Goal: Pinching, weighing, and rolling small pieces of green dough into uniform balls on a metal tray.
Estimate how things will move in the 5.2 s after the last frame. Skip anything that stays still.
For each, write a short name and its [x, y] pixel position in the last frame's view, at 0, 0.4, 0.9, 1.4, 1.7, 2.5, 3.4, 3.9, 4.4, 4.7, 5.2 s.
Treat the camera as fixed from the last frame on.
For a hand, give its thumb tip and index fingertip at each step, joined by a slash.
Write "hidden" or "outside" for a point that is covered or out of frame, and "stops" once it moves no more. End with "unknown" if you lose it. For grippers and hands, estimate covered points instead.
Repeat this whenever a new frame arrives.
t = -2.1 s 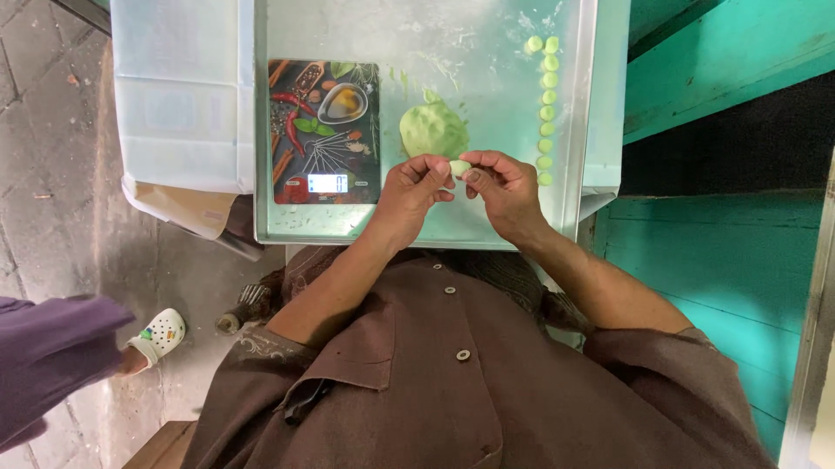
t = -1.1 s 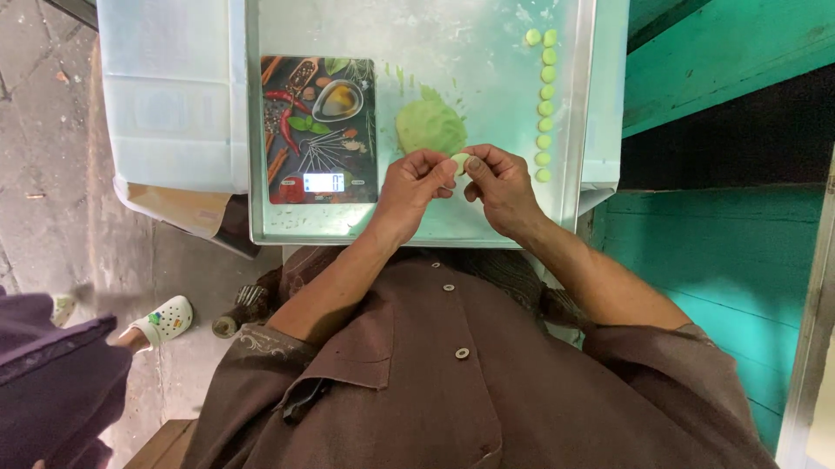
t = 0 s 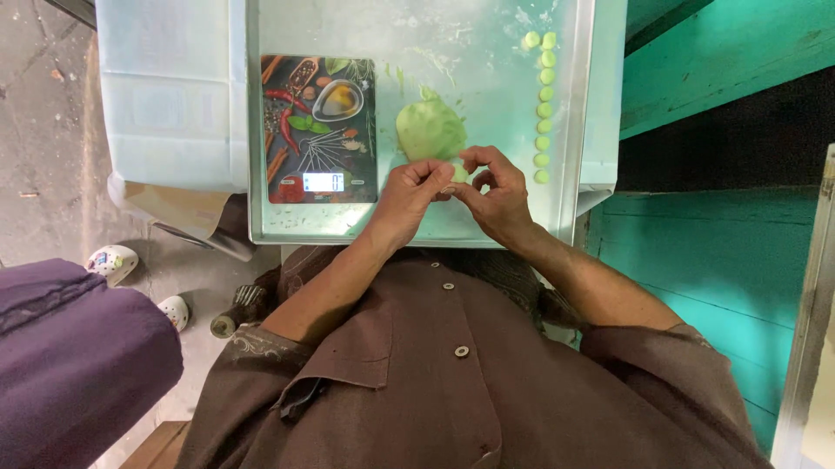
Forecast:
left hand: [451, 166]/[455, 175] [452, 171]/[458, 177] [438, 161]/[454, 179] [452, 175]/[451, 169] [441, 162]/[459, 168] [460, 184]/[457, 181] [463, 171]/[465, 166] [446, 171]/[454, 180] [461, 176]/[456, 181] stops
right hand: [445, 181]/[461, 158] [446, 185]/[464, 167] [449, 184]/[463, 168] [444, 185]/[452, 161] [446, 184]/[460, 164] [438, 194]/[446, 168] [439, 202]/[454, 166] [445, 192]/[458, 166] [443, 190]/[455, 166] [445, 188]/[462, 166] [441, 187]/[460, 171]

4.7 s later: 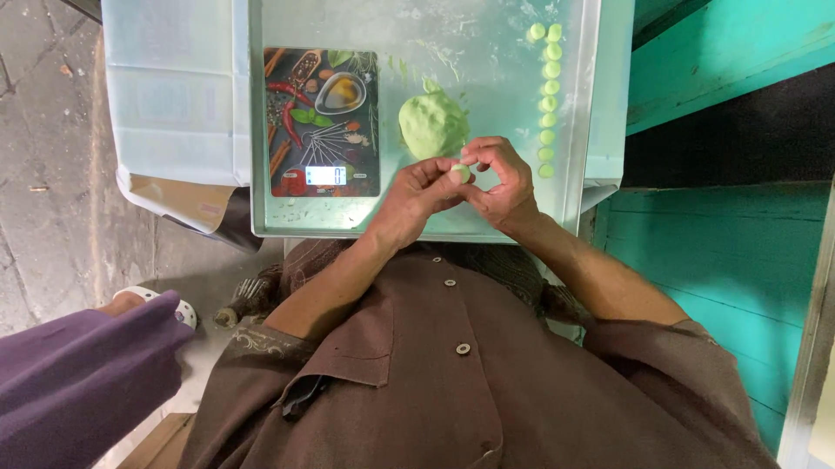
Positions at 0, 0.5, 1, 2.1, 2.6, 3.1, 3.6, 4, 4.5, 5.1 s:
left hand: [464, 169]/[465, 171] [462, 171]/[467, 176] [440, 158]/[451, 171] [412, 146]/[452, 178] [416, 148]/[457, 182] [459, 174]/[456, 182] [463, 175]/[458, 179] [463, 175]/[459, 181] stops
right hand: [447, 182]/[464, 160] [443, 181]/[462, 165] [446, 186]/[454, 157] stops

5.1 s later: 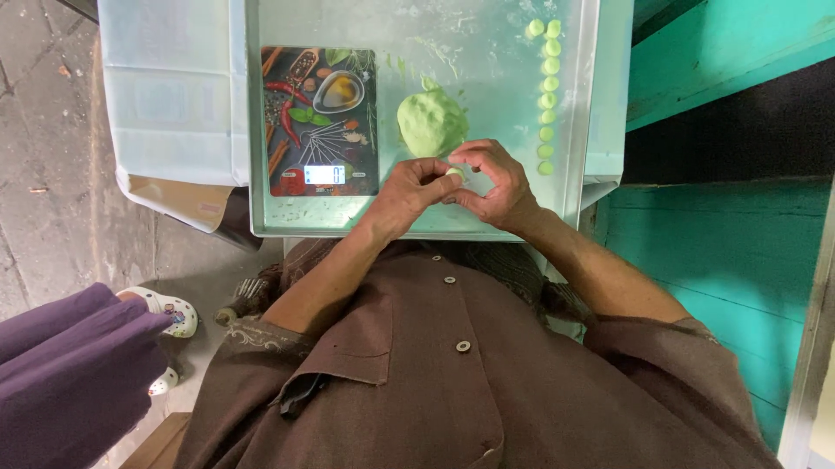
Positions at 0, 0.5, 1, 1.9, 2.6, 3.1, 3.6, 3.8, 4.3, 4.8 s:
small green dough ball: [454, 175] [455, 174] [456, 161] hidden [499, 197] [476, 166] [470, 167] [466, 169] [457, 164] [458, 173]
left hand: [461, 176]/[456, 184] [461, 171]/[459, 178] [441, 158]/[454, 158] [427, 165]/[436, 163] [475, 198]/[475, 173] [471, 167]/[471, 155] [458, 169]/[465, 163] [458, 171]/[460, 159] [459, 168]/[459, 157] [457, 170]/[453, 143]
right hand: [441, 194]/[451, 160] [445, 195]/[453, 158] [458, 165]/[467, 149] [520, 205]/[537, 210] [500, 180]/[496, 190] [480, 169]/[472, 166] [472, 166]/[466, 168] [475, 167]/[465, 167] [461, 176]/[466, 164] [458, 181]/[461, 159]

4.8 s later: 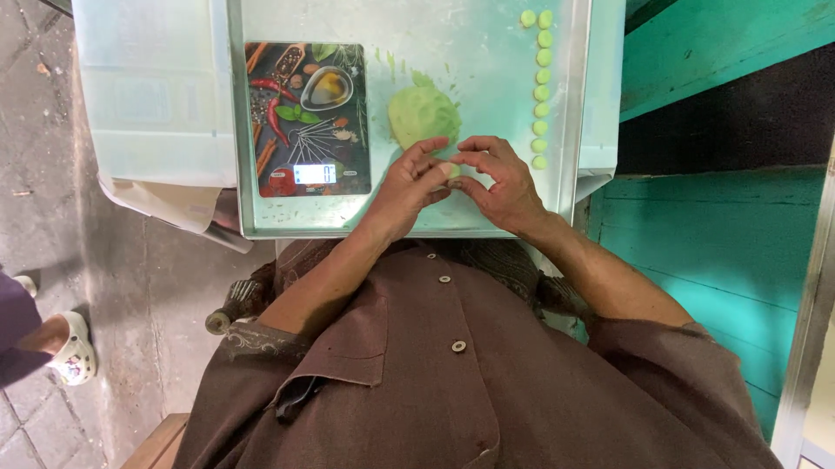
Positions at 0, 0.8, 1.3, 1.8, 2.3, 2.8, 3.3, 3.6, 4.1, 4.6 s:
small green dough ball: [450, 171] [449, 167] [458, 163] [527, 69] [519, 47] [526, 43] stops
left hand: [450, 168]/[445, 140] [435, 155]/[433, 136] [438, 153]/[444, 141] [399, 149]/[419, 141] [382, 157]/[399, 144] [378, 156]/[400, 151] [360, 156]/[395, 153] [354, 156]/[394, 154] [356, 165]/[395, 161] [357, 166]/[397, 164]
right hand: [451, 179]/[453, 157] [449, 177]/[453, 154] [448, 173]/[460, 151] [518, 83]/[529, 60] [514, 62]/[537, 42] [521, 58]/[534, 45] [528, 54]/[539, 36] [518, 71]/[537, 38] [511, 51]/[535, 26] [499, 54]/[525, 25]

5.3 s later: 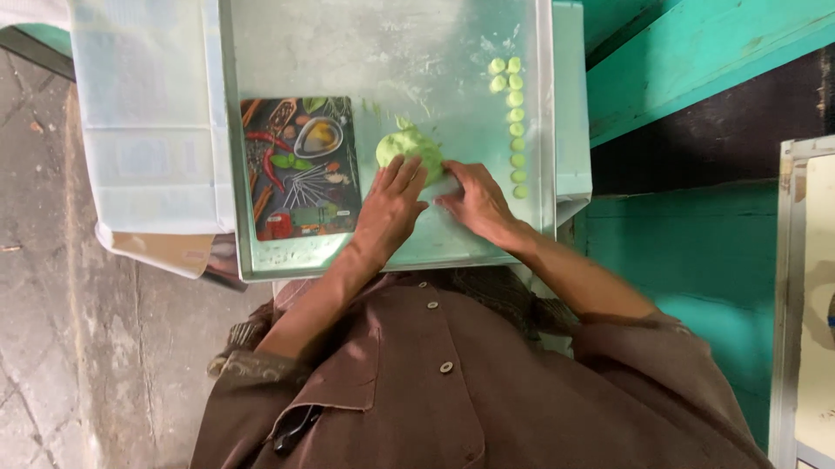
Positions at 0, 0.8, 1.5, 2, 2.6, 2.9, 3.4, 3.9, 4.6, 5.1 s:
small green dough piece: hidden [442, 171] [443, 173] [440, 174] [477, 187] [454, 199] [371, 168] [279, 134] stops
left hand: [424, 207]/[425, 172] [427, 180]/[432, 161] [427, 180]/[433, 163] [431, 177]/[430, 163] [431, 186]/[442, 170] [453, 211]/[457, 188] [311, 139]/[308, 150] [246, 123]/[252, 111] [237, 132]/[246, 112] [253, 127]/[254, 114]
right hand: [441, 202]/[444, 165] [440, 175]/[440, 167] [440, 179]/[444, 170] [439, 171]/[442, 165] [483, 190]/[475, 174] [462, 191]/[459, 196] [468, 183]/[456, 191] stops

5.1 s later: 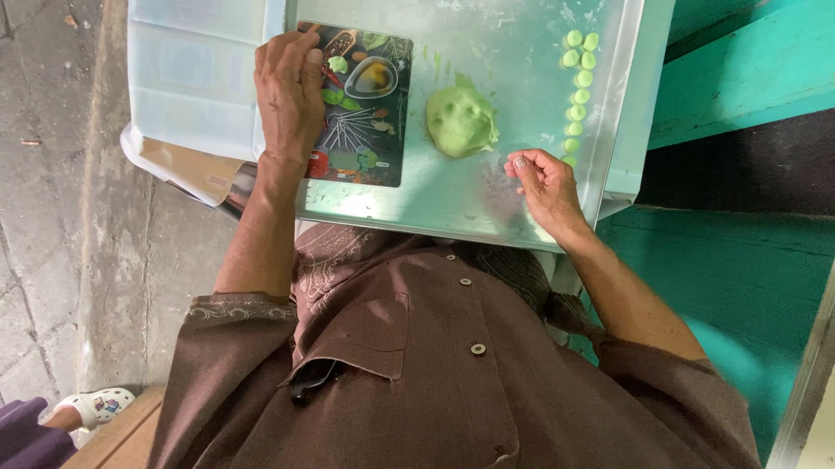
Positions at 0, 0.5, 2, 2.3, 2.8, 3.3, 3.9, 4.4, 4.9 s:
left hand: [313, 50]/[316, 37] [350, 84]/[348, 85] [460, 148]/[454, 102] [404, 163]/[446, 64] [391, 169]/[446, 69] [375, 159]/[424, 46] [390, 102]/[418, 15] [410, 120]/[437, 29] [415, 203]/[442, 97]
right hand: [518, 160]/[508, 162] [519, 165]/[509, 158] [487, 254]/[491, 113] [389, 146]/[504, 77] [460, 192]/[509, 85] [468, 170]/[514, 57] [446, 176]/[476, 82] [453, 179]/[493, 66] [426, 193]/[464, 84]

